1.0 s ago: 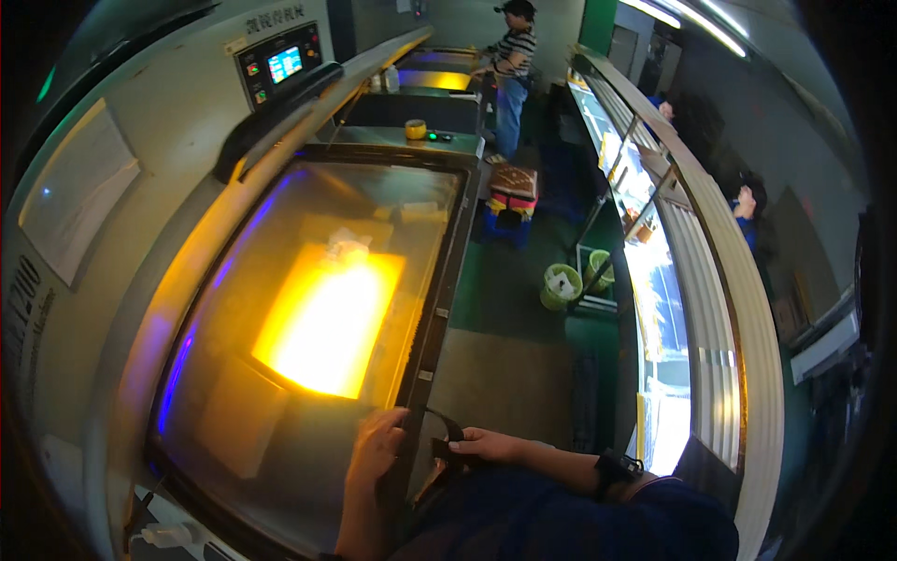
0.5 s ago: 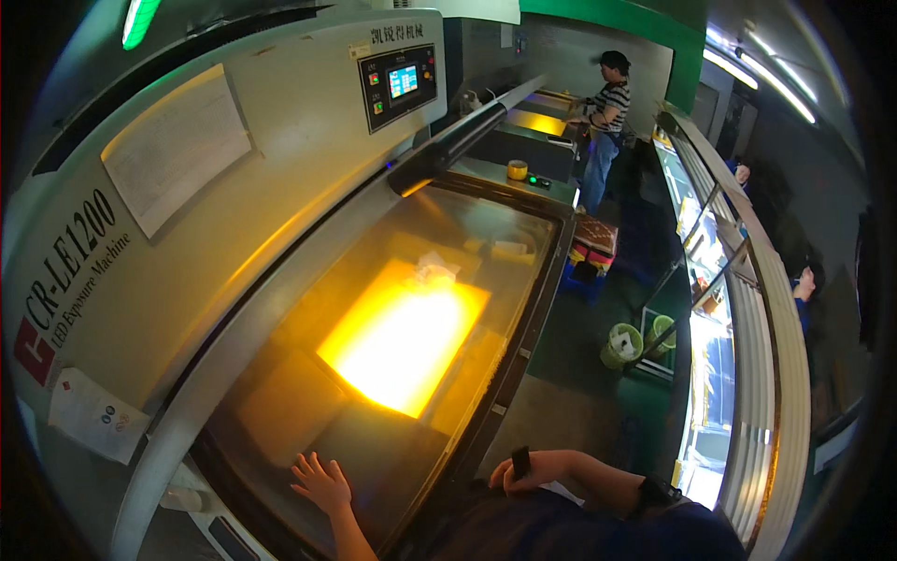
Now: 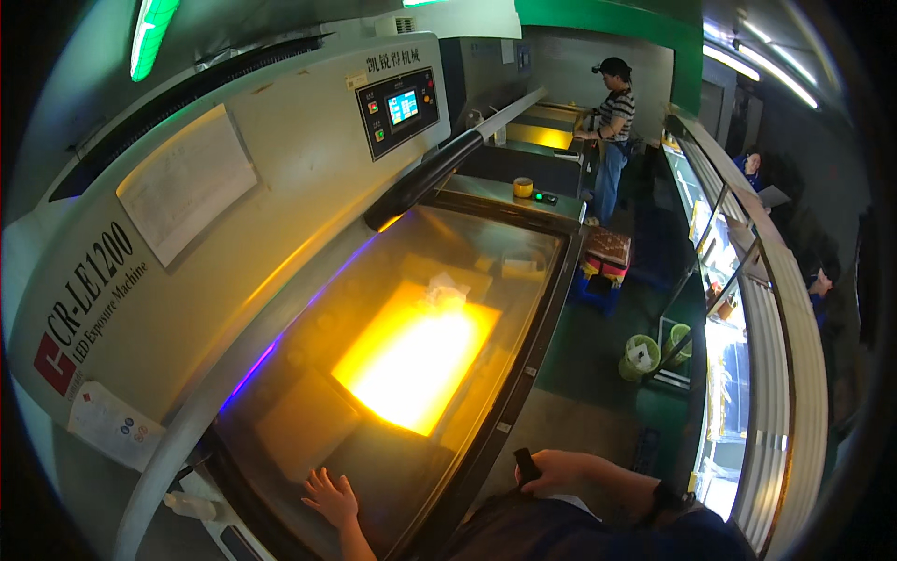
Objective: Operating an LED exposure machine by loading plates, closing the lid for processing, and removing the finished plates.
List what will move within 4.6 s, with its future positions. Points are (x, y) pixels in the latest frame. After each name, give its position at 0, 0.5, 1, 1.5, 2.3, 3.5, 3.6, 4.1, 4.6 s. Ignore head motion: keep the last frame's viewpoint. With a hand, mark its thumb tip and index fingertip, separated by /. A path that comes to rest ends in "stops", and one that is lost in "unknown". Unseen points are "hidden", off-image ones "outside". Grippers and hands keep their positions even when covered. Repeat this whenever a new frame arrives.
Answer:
left hand: (343, 480)/(322, 473) (392, 462)/(384, 452) (538, 445)/(544, 449) (579, 403)/(580, 411) (520, 454)/(522, 458) (578, 434)/(579, 439) (575, 436)/(578, 441) (553, 397)/(556, 403) (437, 449)/(441, 450)
right hand: (526, 491)/(519, 484) (524, 478)/(523, 473) (576, 434)/(571, 434) (604, 400)/(603, 396) (551, 465)/(548, 457) (657, 405)/(651, 399) (658, 403)/(653, 400) (589, 405)/(580, 408) (523, 363)/(508, 356)

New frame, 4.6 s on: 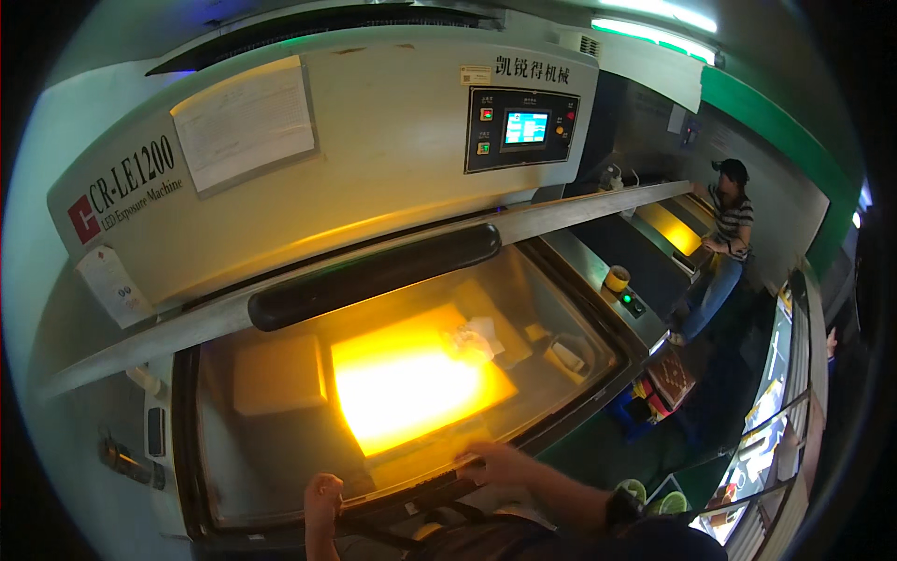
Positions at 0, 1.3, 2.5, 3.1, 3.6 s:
exposure machine lid with glass window and black handle: (376, 273) (426, 311) (410, 349) (418, 341) (405, 376)
left hand: (337, 484)/(342, 485) (458, 519)/(437, 504) (376, 521)/(405, 525) (355, 519)/(388, 536) (384, 523)/(405, 517)
right hand: (462, 478)/(456, 459) (462, 460)/(456, 438) (591, 490)/(588, 468) (681, 327)/(682, 314) (613, 345)/(606, 331)

